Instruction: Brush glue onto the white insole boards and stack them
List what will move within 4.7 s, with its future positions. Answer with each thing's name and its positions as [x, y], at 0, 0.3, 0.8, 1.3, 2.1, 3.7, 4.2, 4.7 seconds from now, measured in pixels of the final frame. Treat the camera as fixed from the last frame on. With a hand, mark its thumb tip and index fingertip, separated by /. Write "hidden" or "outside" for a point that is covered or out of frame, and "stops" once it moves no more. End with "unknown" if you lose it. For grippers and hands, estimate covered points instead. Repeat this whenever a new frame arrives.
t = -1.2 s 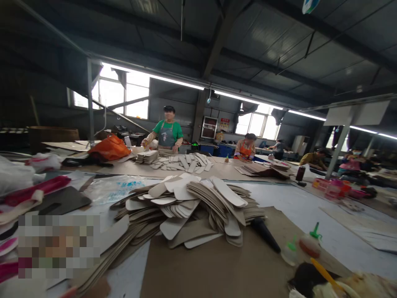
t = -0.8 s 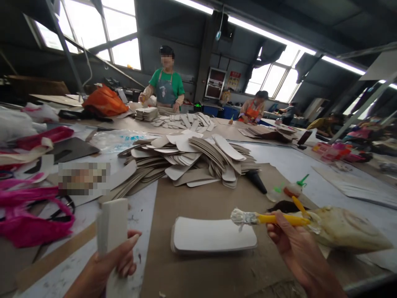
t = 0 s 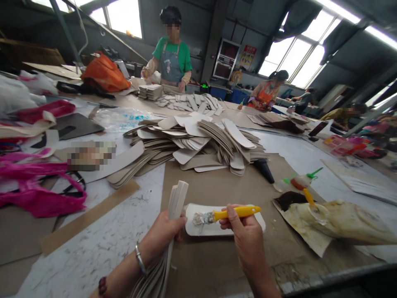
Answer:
yellow-handled glue brush: [226, 214] [230, 216] [228, 220] [279, 220] [240, 235] [225, 238] [235, 247] [259, 259]
bundle of white strips: [169, 232] [172, 229] [175, 228] [178, 220] [177, 222] hidden hidden [182, 250]
thin white strip: hidden hidden hidden hidden hidden hidden [213, 244] [238, 257]
left hand: [189, 218]/[185, 224] [189, 220]/[185, 224] [191, 221]/[187, 230] [191, 220]/[185, 236] [192, 221]/[186, 241] unknown
right hand: [227, 206]/[229, 208] [229, 205]/[231, 209] [231, 211]/[231, 214] [277, 216]/[277, 217] [237, 234]/[233, 229] [210, 233]/[210, 235] [218, 235]/[215, 243] [254, 235]/[245, 235]

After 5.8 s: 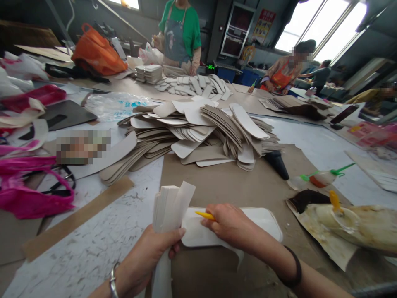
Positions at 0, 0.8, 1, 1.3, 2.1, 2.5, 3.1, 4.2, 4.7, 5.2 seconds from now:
yellow-handled glue brush: [211, 217] [208, 215] [211, 220] [263, 229] [270, 225] [289, 235] [308, 271] [308, 284] [318, 290] [334, 291]
bundle of white strips: [166, 230] [171, 228] [173, 223] [167, 220] hidden hidden hidden [148, 249] [158, 229] [169, 221]
white insole board: [231, 227] [231, 227] [231, 227] [222, 228] [221, 230] [219, 230] [217, 232] [226, 235] [224, 231] [229, 232]
thin white strip: [223, 236] [222, 237] [217, 234] [216, 221] [215, 224] [214, 224] [213, 226] [225, 228] [221, 228] [225, 229]
right hand: [205, 221]/[209, 225] [202, 223]/[204, 222] [208, 231]/[212, 225] [261, 236]/[257, 236] [264, 225]/[268, 226] [284, 230]/[277, 234] [275, 235]/[280, 247] [284, 252]/[286, 270] [293, 242]/[288, 258] [304, 240]/[303, 255]

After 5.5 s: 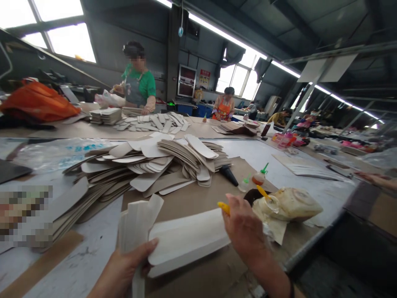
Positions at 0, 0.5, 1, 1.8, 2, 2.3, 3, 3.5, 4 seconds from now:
yellow-handled glue brush: [228, 209] [207, 210] [250, 198] [241, 201] [224, 214] [186, 238] [185, 240] [227, 225] [204, 256]
bundle of white strips: [136, 244] [132, 240] [116, 231] [119, 230] [120, 252] [128, 262] [131, 260] [129, 257] [130, 256]
white insole board: [191, 239] [187, 233] [182, 217] [185, 205] stops
thin white strip: [191, 239] [187, 233] [182, 217] [185, 205] stops
left hand: [162, 237]/[154, 245] [161, 235]/[154, 246] [141, 225]/[134, 243] [142, 226]/[119, 254] [142, 245]/[126, 274] [149, 253]/[142, 259] [146, 256]/[143, 265] [147, 255]/[142, 268] [149, 255]/[145, 265]
right hand: [227, 207]/[226, 196] [198, 201]/[196, 195] [240, 188]/[237, 186] [236, 189]/[231, 194] [233, 195]/[221, 209] [185, 222]/[188, 229] [180, 231]/[187, 236] [223, 220]/[225, 225] [201, 253]/[197, 252]

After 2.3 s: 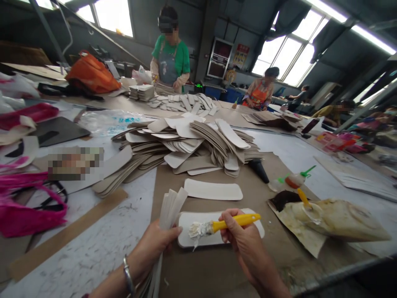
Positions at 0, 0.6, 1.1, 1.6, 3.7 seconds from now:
yellow-handled glue brush: [223, 224] [220, 225] [268, 225] [241, 248] [273, 234]
right hand: [225, 209]/[223, 216] [217, 216]/[220, 222] [264, 218]/[265, 224] [239, 244]/[233, 241] [269, 231]/[264, 231]

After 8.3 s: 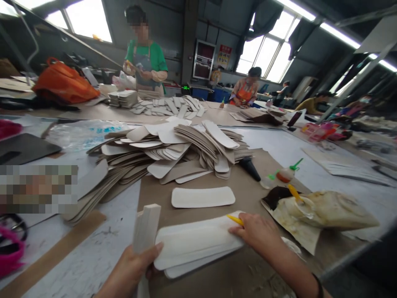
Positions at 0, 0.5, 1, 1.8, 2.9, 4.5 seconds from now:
yellow-handled glue brush: [242, 223] [268, 231] [277, 267] [268, 248] [266, 232] [260, 190]
bundle of white strips: [145, 243] [141, 247] [129, 264] [125, 269] [137, 236] [127, 224]
white insole board: [202, 242] [204, 243] [202, 255] [207, 243] [202, 229] [185, 206]
thin white strip: [202, 240] [204, 242] [202, 252] [207, 243] [202, 229] [185, 206]
left hand: [171, 240]/[160, 257] [164, 244]/[153, 262] [156, 261]/[156, 257] [150, 249]/[149, 257] [160, 232]/[162, 226] [151, 212]/[155, 210]
right hand: [238, 226]/[242, 228] [247, 222]/[255, 237] [249, 240]/[258, 255] [245, 226]/[253, 243] [243, 211]/[250, 227] [264, 192]/[259, 186]

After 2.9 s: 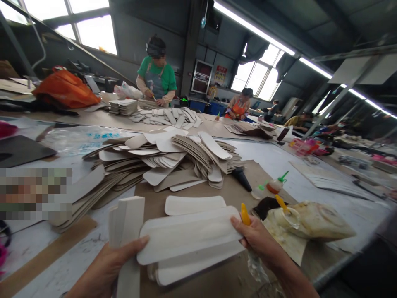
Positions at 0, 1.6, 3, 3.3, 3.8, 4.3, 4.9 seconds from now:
yellow-handled glue brush: [249, 236] [246, 197] [192, 256] [220, 249] [241, 241] [228, 277] [213, 266]
bundle of white strips: [127, 240] [118, 229] [140, 265] [141, 262] [141, 261] [139, 266] [138, 269]
white insole board: [191, 234] [177, 211] [188, 206] stops
thin white strip: [191, 234] [177, 211] [188, 206] stops
left hand: [151, 235]/[152, 232] [144, 216]/[147, 215] [157, 269]/[149, 273] [157, 270]/[152, 273] [159, 268]/[154, 273] [160, 267]/[154, 269] [157, 269]/[154, 274]
right hand: [230, 216]/[236, 232] [249, 199]/[246, 193] [187, 241]/[193, 245] [209, 242]/[216, 246] [235, 235]/[238, 236] [220, 273]/[217, 264] [206, 263]/[203, 267]

